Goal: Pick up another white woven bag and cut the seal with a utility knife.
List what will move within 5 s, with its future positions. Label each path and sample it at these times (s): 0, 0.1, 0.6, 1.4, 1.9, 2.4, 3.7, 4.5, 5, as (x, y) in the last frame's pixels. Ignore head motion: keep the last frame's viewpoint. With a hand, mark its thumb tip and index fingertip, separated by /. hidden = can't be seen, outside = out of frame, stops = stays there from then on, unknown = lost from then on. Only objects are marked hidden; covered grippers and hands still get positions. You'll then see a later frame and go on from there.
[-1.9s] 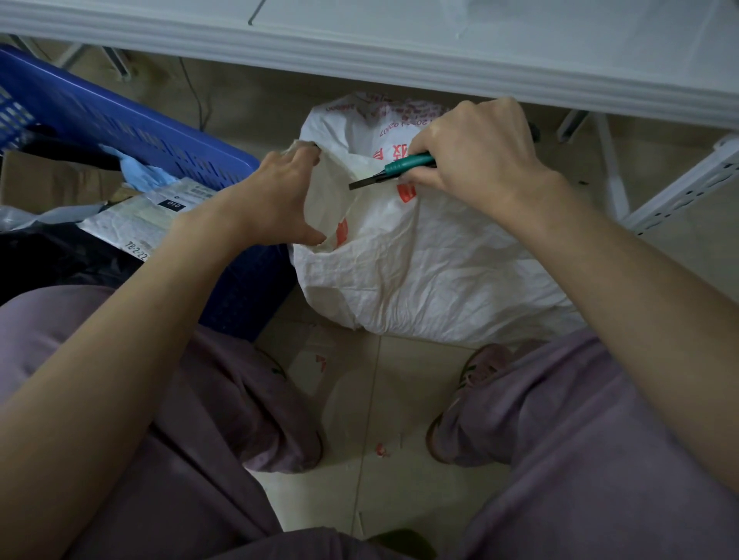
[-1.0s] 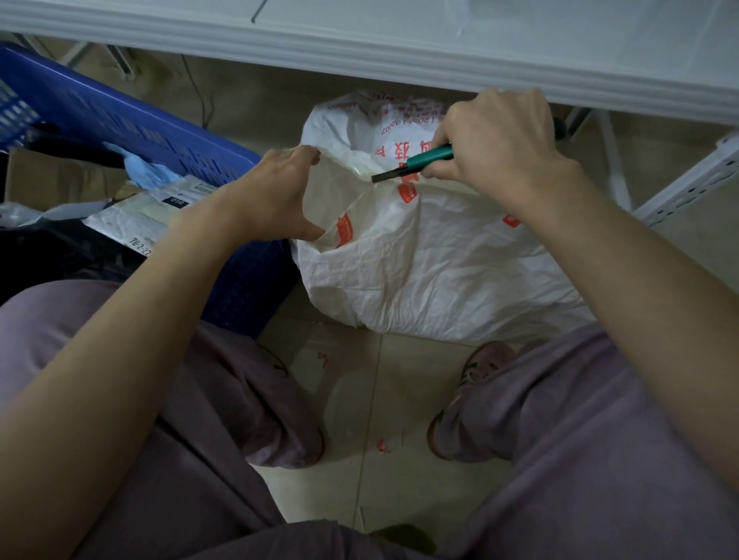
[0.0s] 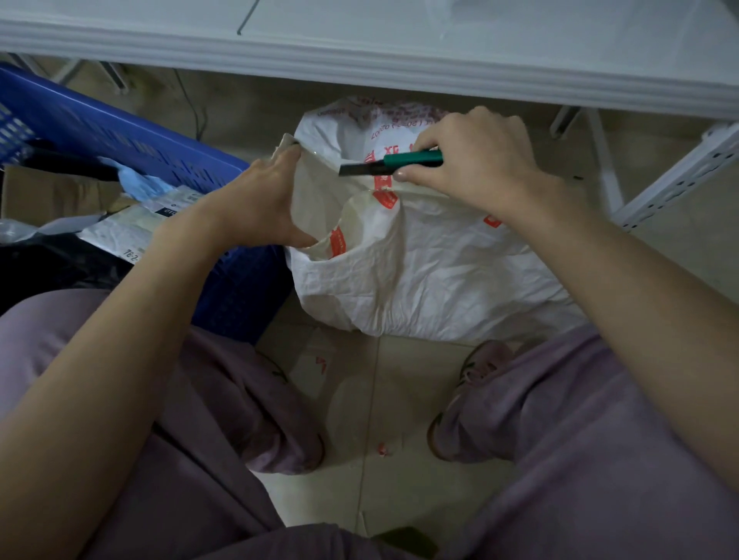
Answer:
white woven bag with red print: (418, 237) (417, 236) (415, 223) (424, 222) (419, 226) (424, 228) (416, 229) (416, 237) (414, 238)
green utility knife: (434, 158) (440, 147) (445, 133) (481, 110) (497, 98) (489, 116) (462, 143) (453, 164) (458, 169)
left hand: (320, 242)/(309, 154) (315, 239)/(306, 148) (285, 221)/(279, 134) (336, 166)/(334, 131) (334, 185)/(335, 137) (336, 197)/(340, 120) (343, 205)/(350, 123) (350, 191)/(357, 121) (351, 198)/(363, 125)
right hand: (394, 170)/(414, 159) (398, 168)/(427, 162) (418, 171)/(432, 155) (444, 159)/(465, 139) (452, 120)/(477, 120) (472, 117)/(467, 96) (427, 135)/(441, 126) (434, 151)/(444, 139) (444, 149)/(445, 149)

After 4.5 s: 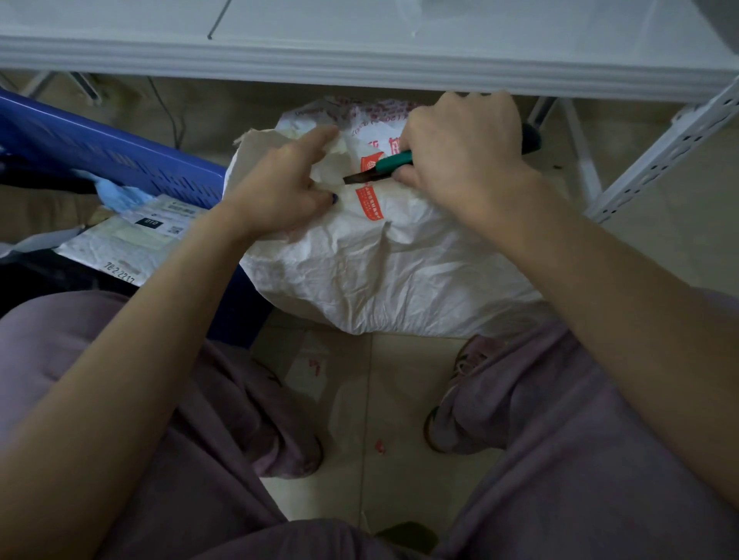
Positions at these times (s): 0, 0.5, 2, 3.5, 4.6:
white woven bag with red print: (398, 233) (397, 235) (386, 220) (373, 223) (384, 233)
green utility knife: (430, 158) (434, 163) (451, 99) (436, 97) (422, 130)
left hand: (330, 191)/(332, 121) (331, 198)/(338, 124) (307, 180)/(281, 99) (319, 137)/(308, 113) (329, 214)/(324, 155)
right hand: (410, 146)/(419, 135) (420, 144)/(420, 144) (394, 120)/(417, 123) (384, 126)/(411, 128) (383, 147)/(404, 147)

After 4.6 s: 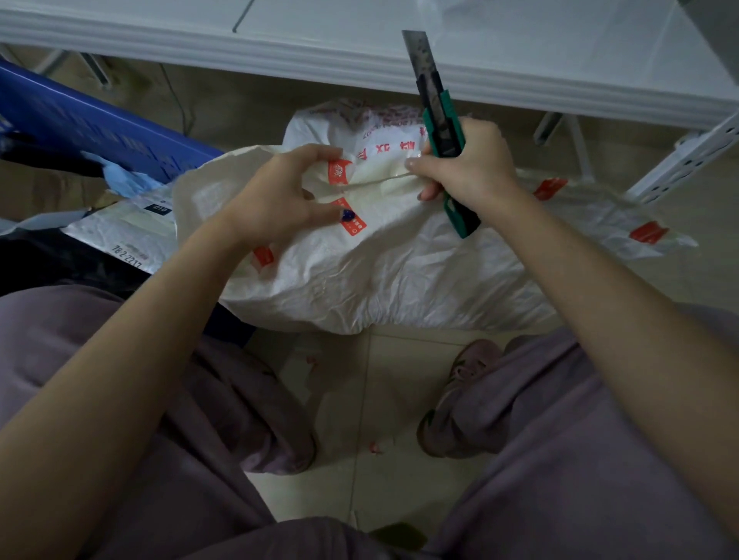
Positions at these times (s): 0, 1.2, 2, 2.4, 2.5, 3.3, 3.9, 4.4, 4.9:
white woven bag with red print: (398, 233) (392, 240) (390, 240) (390, 228) (395, 229) (385, 228) (381, 230) stops
green utility knife: (443, 135) (421, 179) (443, 181) (472, 172) (463, 146) (449, 146) (460, 143) (463, 156) (447, 173)
left hand: (346, 211)/(345, 153) (347, 219)/(344, 144) (344, 215)/(337, 144) (332, 205)/(324, 140) (335, 202)/(326, 134) (333, 201)/(330, 144) (349, 191)/(352, 150) (346, 196)/(344, 151) (343, 206)/(346, 156)
right hand: (404, 149)/(424, 150) (386, 180)/(397, 166) (424, 178)/(424, 162) (428, 174)/(451, 179) (415, 155)/(446, 164) (400, 155)/(425, 164) (431, 146)/(435, 147) (439, 152)/(420, 138) (420, 172)/(397, 162)

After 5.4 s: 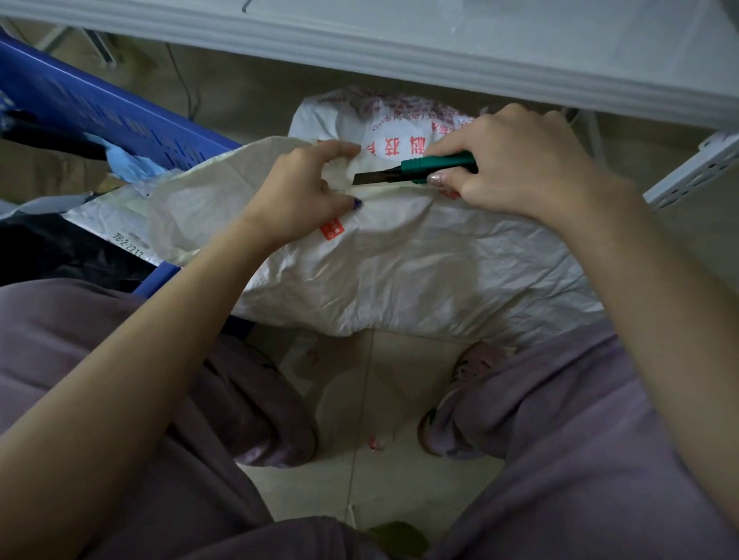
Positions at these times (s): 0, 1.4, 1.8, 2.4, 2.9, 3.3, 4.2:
white woven bag with red print: (387, 231) (373, 225) (374, 230) (381, 233) (373, 223) (370, 206) (391, 220)
green utility knife: (462, 165) (417, 163) (440, 169) (449, 173) (469, 138) (449, 121) (482, 104)
left hand: (355, 198)/(358, 144) (342, 196)/(347, 137) (343, 206)/(348, 145) (344, 207)/(350, 140) (325, 194)/(320, 134) (305, 153)/(305, 69) (386, 191)/(384, 114)
right hand: (435, 161)/(412, 143) (394, 159)/(388, 151) (418, 159)/(412, 152) (426, 164)/(415, 154) (426, 161)/(453, 158) (399, 150)/(429, 149) (434, 147)/(462, 128)

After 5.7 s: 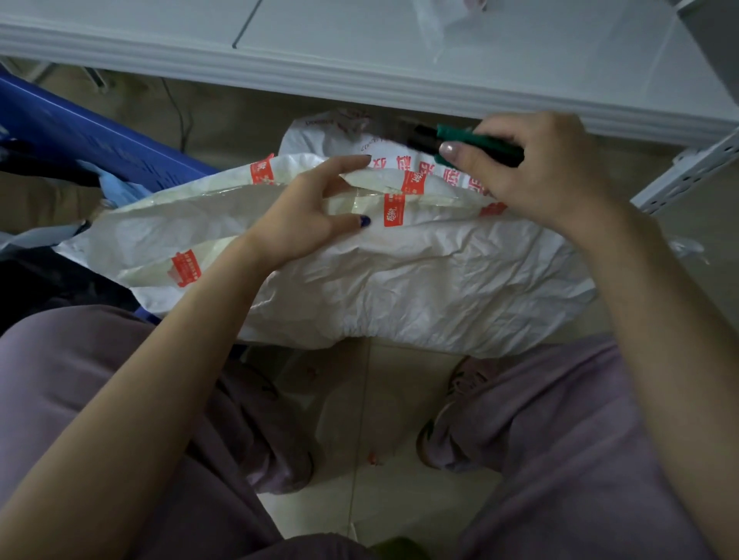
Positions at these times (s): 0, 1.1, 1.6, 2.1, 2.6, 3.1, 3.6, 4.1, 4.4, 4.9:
white woven bag with red print: (379, 248) (366, 255) (365, 255) (363, 260) (366, 263) (364, 263) (363, 260) (366, 248) (358, 250) (367, 249)
green utility knife: (491, 149) (437, 192) (443, 193) (439, 196) (426, 202) (457, 202) (436, 202) (481, 158) (466, 153) (462, 124)
left hand: (364, 223)/(366, 165) (355, 239)/(363, 171) (347, 233)/(354, 164) (351, 235)/(356, 167) (349, 234)/(360, 157) (333, 237)/(351, 170) (319, 225)/(338, 158) (335, 211)/(355, 128) (324, 205)/(346, 137) (396, 206)/(373, 150)
right hand: (448, 139)/(464, 160) (389, 192)/(422, 171) (395, 193)/(431, 170) (397, 197)/(429, 172) (388, 202)/(413, 179) (414, 214)/(448, 183) (396, 208)/(426, 177) (422, 189)/(474, 194) (425, 192)/(459, 183) (429, 155)/(458, 140)

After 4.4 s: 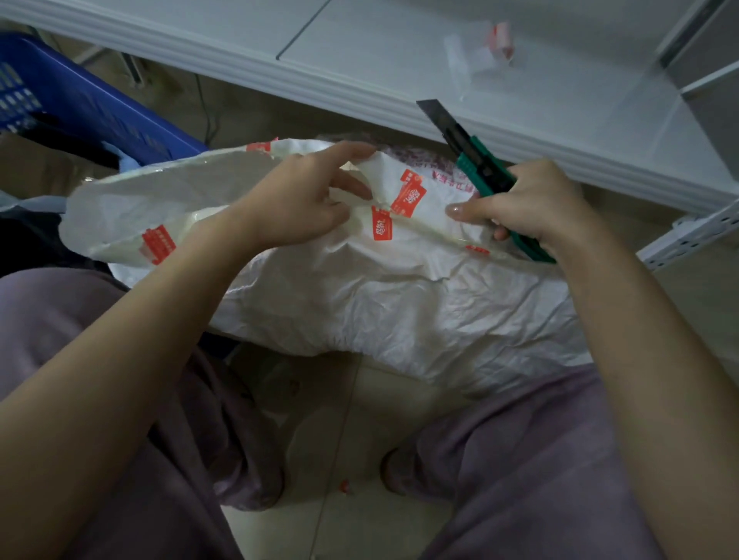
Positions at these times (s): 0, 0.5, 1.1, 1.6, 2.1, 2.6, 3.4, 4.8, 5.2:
white woven bag with red print: (369, 256) (378, 259) (376, 265) (383, 271) (380, 276) (379, 277) (374, 279) (370, 262) (362, 246)
green utility knife: (487, 178) (485, 152) (502, 111) (518, 206) (497, 210) (487, 222) (473, 230) (493, 222) (513, 144)
left hand: (343, 208)/(374, 148) (413, 219)/(398, 165) (392, 230)/(388, 165) (395, 241)/(400, 177) (399, 247)/(408, 179) (391, 244)/(405, 180) (382, 250)/(401, 181) (356, 218)/(371, 146) (356, 201)/(370, 128)
right hand: (443, 209)/(477, 205) (451, 176)/(479, 167) (468, 121)/(487, 130) (472, 203)/(482, 190) (447, 212)/(457, 200) (448, 217)/(465, 195) (439, 240)/(453, 220) (464, 243)/(499, 239) (473, 159)/(509, 145)

